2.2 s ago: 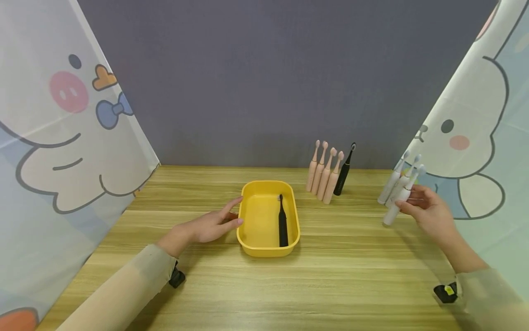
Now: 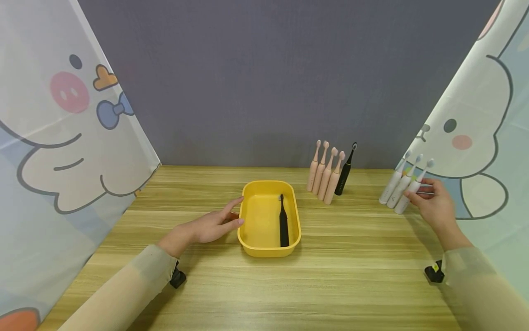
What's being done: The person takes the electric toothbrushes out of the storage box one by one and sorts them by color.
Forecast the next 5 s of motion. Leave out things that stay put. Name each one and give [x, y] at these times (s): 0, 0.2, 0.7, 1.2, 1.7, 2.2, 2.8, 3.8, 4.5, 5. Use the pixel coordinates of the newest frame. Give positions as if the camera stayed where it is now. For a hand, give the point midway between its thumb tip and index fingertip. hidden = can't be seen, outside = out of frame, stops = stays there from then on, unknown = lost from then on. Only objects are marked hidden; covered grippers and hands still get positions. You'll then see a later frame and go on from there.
right hand: [423, 187] [422, 187] [421, 188] [421, 188] [423, 188] [424, 195] [382, 196] [289, 206] [276, 218] [276, 222]

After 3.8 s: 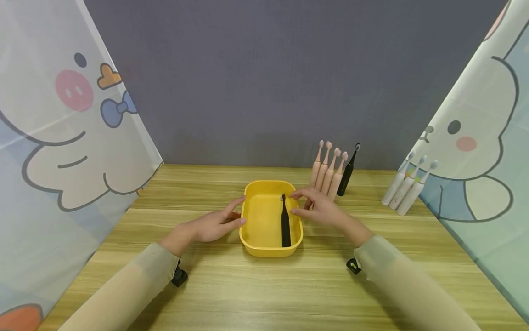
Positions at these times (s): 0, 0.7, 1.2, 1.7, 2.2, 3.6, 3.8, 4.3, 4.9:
black electric toothbrush: [285, 223] [285, 223] [286, 224] [283, 223] [283, 222] [282, 217] [282, 214] [282, 211] [282, 208]
right hand: [292, 206] [278, 218] [278, 222] [277, 221] [276, 216] [275, 209] [276, 206] stops

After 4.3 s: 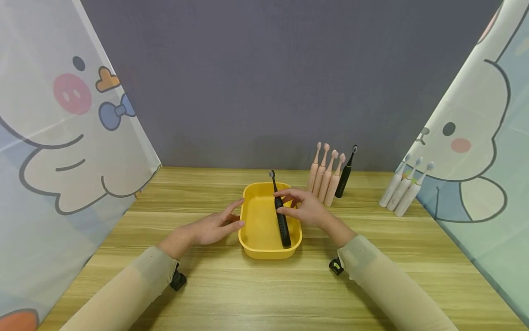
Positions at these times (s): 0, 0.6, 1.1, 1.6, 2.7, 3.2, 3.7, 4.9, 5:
black electric toothbrush: [280, 212] [281, 210] [280, 206] [279, 206] [281, 207] [283, 208] [283, 208] [296, 191] [302, 189]
right hand: [275, 205] [276, 204] [276, 203] [278, 196] [279, 206] [279, 211] [280, 213] [294, 193] [300, 191]

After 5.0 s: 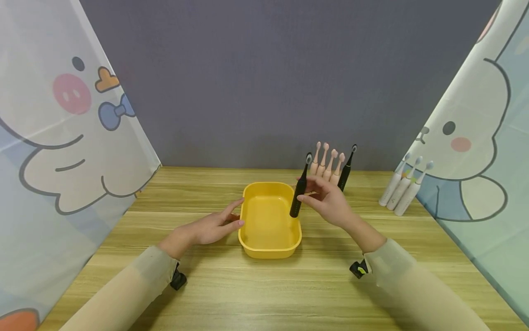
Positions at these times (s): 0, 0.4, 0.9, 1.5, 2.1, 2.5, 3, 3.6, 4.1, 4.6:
black electric toothbrush: [301, 188] [324, 186] [347, 193] [363, 186] [358, 178] [355, 175] stops
right hand: [299, 191] [324, 189] [347, 193] [365, 185] [360, 177] [361, 174] [360, 173] [358, 175] [361, 175] [363, 181]

